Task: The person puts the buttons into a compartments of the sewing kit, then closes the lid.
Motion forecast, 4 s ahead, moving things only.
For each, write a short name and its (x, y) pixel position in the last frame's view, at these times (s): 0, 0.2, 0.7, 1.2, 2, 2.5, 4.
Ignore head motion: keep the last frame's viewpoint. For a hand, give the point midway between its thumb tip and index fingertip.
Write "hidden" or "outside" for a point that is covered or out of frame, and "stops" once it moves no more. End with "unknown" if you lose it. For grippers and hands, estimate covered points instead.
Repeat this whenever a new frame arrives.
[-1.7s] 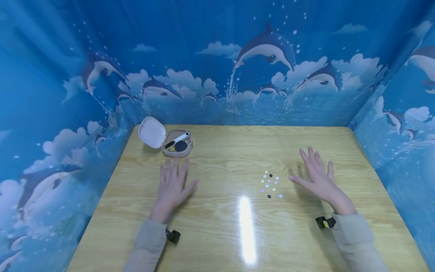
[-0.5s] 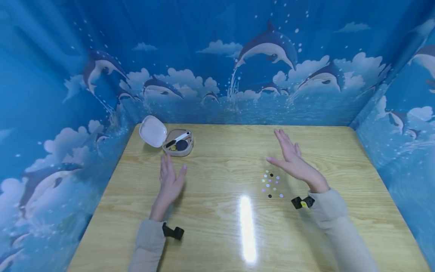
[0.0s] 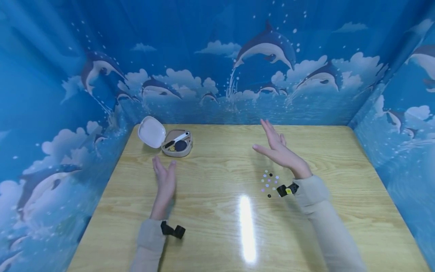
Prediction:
left hand: (161, 158) (158, 157) (159, 156) (162, 155) (164, 154) (167, 148) (171, 155)
right hand: (258, 133) (250, 130) (227, 128) (207, 131) (191, 137) (190, 138) (193, 143)

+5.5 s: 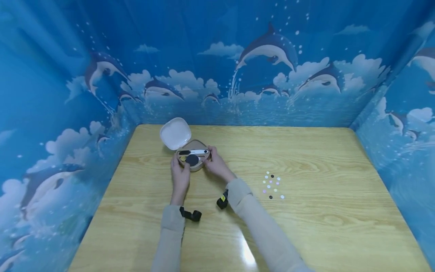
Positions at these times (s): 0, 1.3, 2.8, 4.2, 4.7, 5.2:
beige sewing kit with white lid: (192, 153) (216, 161) (236, 176) (239, 180) stops
left hand: (180, 158) (202, 161) (221, 172) (230, 183) stops
right hand: (204, 152) (226, 166) (245, 183) (254, 184) (274, 166) (276, 165)

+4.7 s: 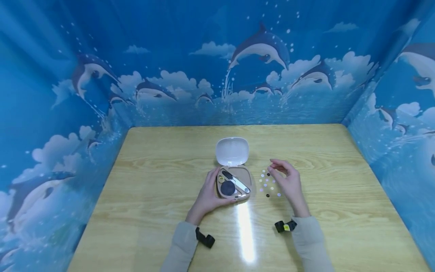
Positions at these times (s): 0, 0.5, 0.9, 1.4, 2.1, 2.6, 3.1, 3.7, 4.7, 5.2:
right hand: (270, 165) (271, 163) (268, 167) (264, 170) (264, 171) (264, 171) (264, 172) (264, 172) (264, 169) (260, 166)

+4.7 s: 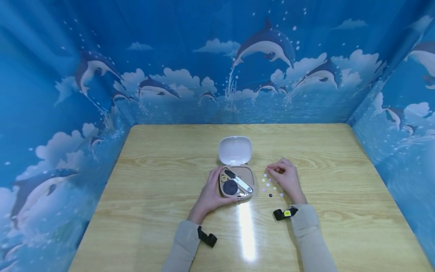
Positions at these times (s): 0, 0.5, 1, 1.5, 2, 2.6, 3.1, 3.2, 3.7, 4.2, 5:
pale yellow button: (266, 168) (262, 171) (260, 173) (261, 173) (261, 171) (251, 165) (238, 168) stops
right hand: (267, 169) (263, 166) (260, 172) (260, 173) (260, 172) (251, 166) (237, 169) (236, 169) (236, 171) (238, 169) (259, 162)

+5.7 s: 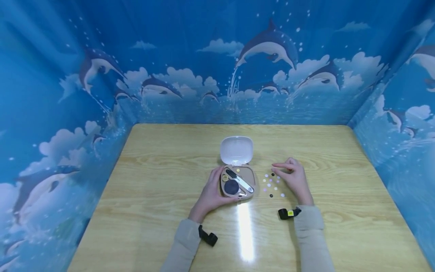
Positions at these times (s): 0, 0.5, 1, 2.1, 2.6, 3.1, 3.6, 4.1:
black button: (273, 175) (273, 175) (273, 175) (273, 174) (273, 172) (268, 168) (259, 166) (247, 166)
right hand: (272, 168) (274, 174) (273, 174) (273, 175) (273, 172) (269, 168) (258, 167) (247, 168)

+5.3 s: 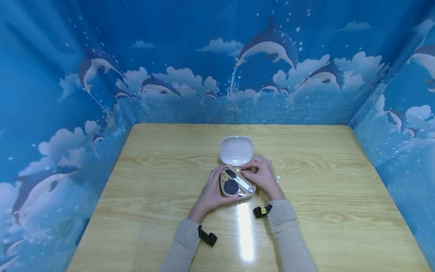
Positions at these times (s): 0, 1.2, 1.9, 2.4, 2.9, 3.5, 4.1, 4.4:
right hand: (241, 171) (257, 168) (266, 172) (265, 175) (266, 176) (266, 176) (266, 174) (265, 171)

